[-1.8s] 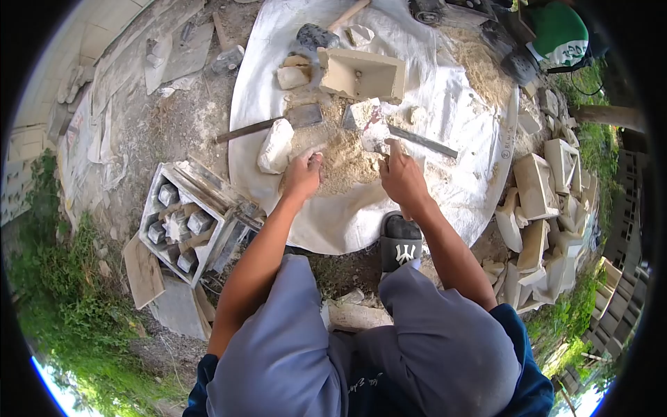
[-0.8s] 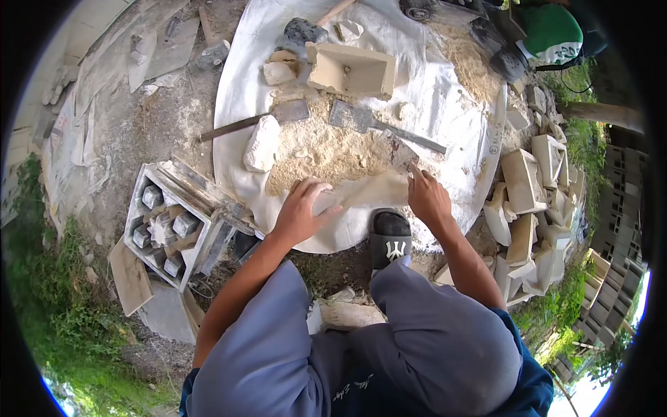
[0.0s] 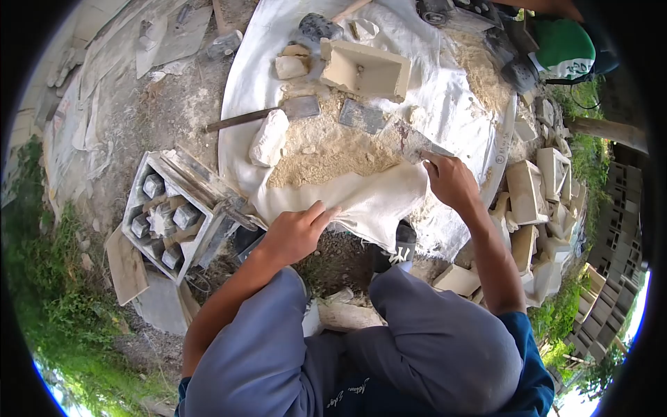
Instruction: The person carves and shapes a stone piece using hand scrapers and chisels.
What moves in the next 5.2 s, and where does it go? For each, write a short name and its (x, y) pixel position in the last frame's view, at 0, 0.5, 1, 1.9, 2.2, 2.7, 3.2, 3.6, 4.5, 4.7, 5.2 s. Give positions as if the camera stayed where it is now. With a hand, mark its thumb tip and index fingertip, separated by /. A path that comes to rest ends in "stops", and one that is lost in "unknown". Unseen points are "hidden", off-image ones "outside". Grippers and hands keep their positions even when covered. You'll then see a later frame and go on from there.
small trowel with orange wooden handle: (419, 150) (340, 202) (334, 177) (360, 153) (350, 154) (399, 124) (414, 132) stops
long gray steel scraper chisel: (389, 126) (389, 126) (389, 126) (389, 126) (389, 126) (389, 126) (389, 126) (389, 126) (389, 158) (394, 150) (381, 156)
left hand: (315, 226)/(333, 209) (322, 247)/(335, 235) (326, 251)/(331, 241) (323, 251)/(329, 241) (326, 251)/(330, 241) (319, 233)/(320, 221) (298, 212)/(300, 201) (303, 211)/(304, 191) (291, 221)/(292, 200) (277, 229)/(277, 209) (287, 225)/(290, 203)
right hand: (430, 164)/(425, 154) (354, 204)/(348, 203) (349, 179)/(347, 181) (377, 163)/(384, 170) (366, 172)/(366, 175) (410, 145)/(407, 132) (410, 149)/(408, 137) (413, 154)/(410, 139) (397, 189)/(409, 191) (419, 183)/(431, 180) (418, 174)/(418, 173)

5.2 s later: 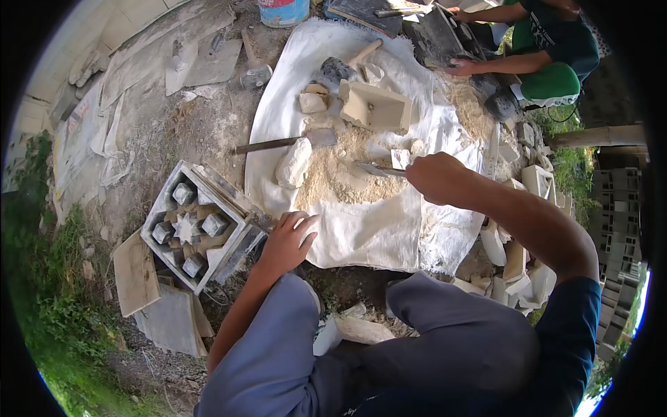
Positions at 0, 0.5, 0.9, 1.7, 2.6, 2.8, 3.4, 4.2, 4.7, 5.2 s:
long gray steel scraper chisel: (396, 172) (391, 162) (401, 168) (368, 175) (370, 173) (372, 170) (371, 173) (370, 175) stops
left hand: (313, 235)/(317, 215) (312, 235)/(314, 218) (318, 235)/(318, 218) (335, 240)/(330, 210) unknown
right hand: (425, 184)/(425, 184) (417, 156)/(416, 158) (428, 173)/(424, 175) (369, 177)/(376, 185) (369, 173)/(377, 184) (370, 172)/(378, 184) (372, 169)/(379, 185) (370, 170)/(377, 184) (370, 174)/(379, 190) (365, 178)/(375, 190)

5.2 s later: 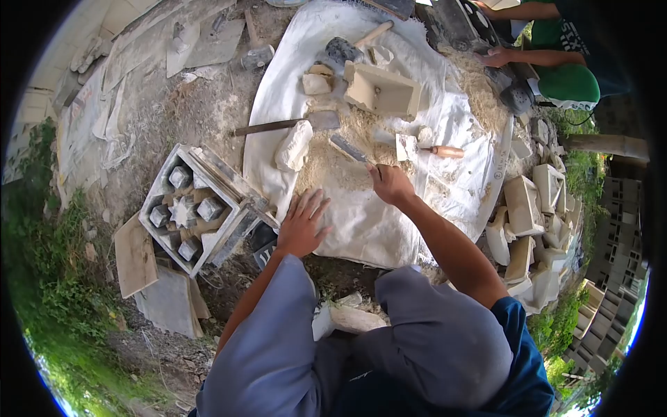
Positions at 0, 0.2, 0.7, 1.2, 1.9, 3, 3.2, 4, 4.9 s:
long gray steel scraper chisel: (370, 164) (372, 162) (373, 161) (372, 161) (371, 163) (486, 178) (495, 199) (409, 150) (380, 152)
left hand: (329, 226)/(327, 198) (329, 226)/(328, 197) (330, 207)/(318, 171) (329, 210)/(318, 174) unknown
right hand: (367, 165)/(378, 178) (370, 163)/(378, 178) (371, 163)/(378, 181) (370, 163)/(379, 180) (371, 162)/(381, 178) (493, 188)/(508, 204) (501, 214)/(512, 219) (413, 151)/(428, 172) (378, 155)/(381, 167)

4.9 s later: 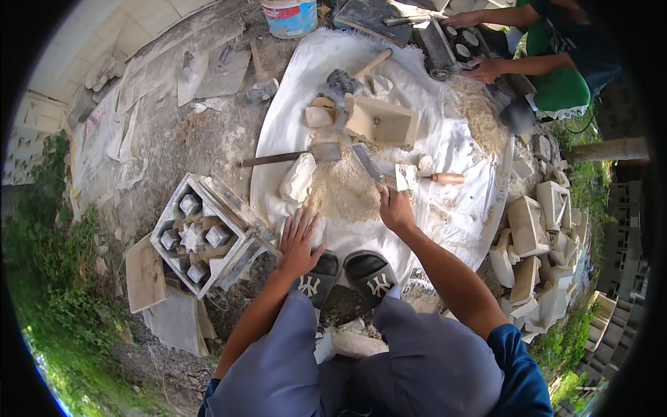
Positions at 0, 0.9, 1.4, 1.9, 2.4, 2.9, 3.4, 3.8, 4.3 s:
long gray steel scraper chisel: (380, 182) (373, 190) (376, 188) (373, 192) stops
right hand: (378, 185)/(382, 197) (373, 189)/(382, 202) (375, 188)/(383, 201) (372, 190)/(379, 202) (371, 192)/(380, 204) stops

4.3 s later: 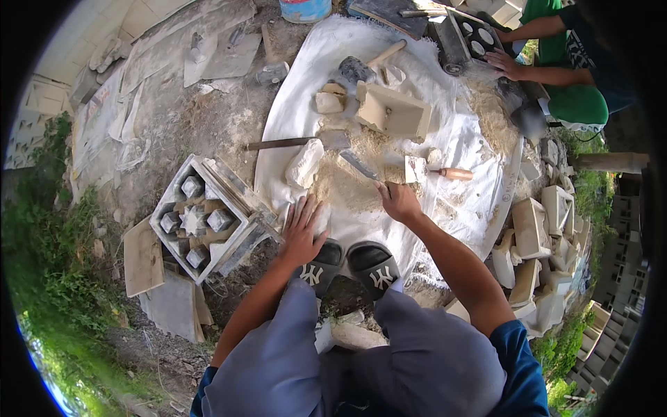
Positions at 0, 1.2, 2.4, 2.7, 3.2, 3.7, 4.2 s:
long gray steel scraper chisel: (378, 182) (366, 193) (376, 202) (377, 211) stops
right hand: (375, 184)/(384, 193) (364, 194)/(377, 201) (368, 203)/(380, 208) (374, 211)/(388, 218) stops

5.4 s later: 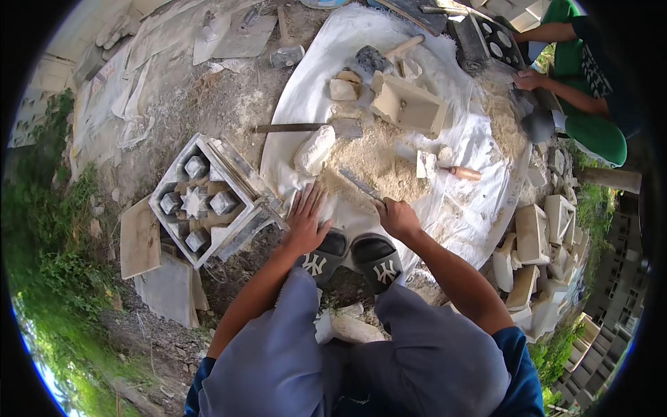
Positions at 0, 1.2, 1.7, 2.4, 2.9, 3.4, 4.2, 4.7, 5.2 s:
long gray steel scraper chisel: (378, 198) (375, 194) (372, 194) (376, 191) (378, 186) (390, 185) (395, 184) (402, 178) (403, 174)
right hand: (373, 201)/(384, 207) (369, 197)/(379, 201) (366, 198)/(375, 199) (372, 196)/(380, 199) (373, 186)/(382, 192) (386, 190)/(391, 196) (390, 186)/(396, 193) (396, 178)/(401, 188) (398, 175)/(402, 184)

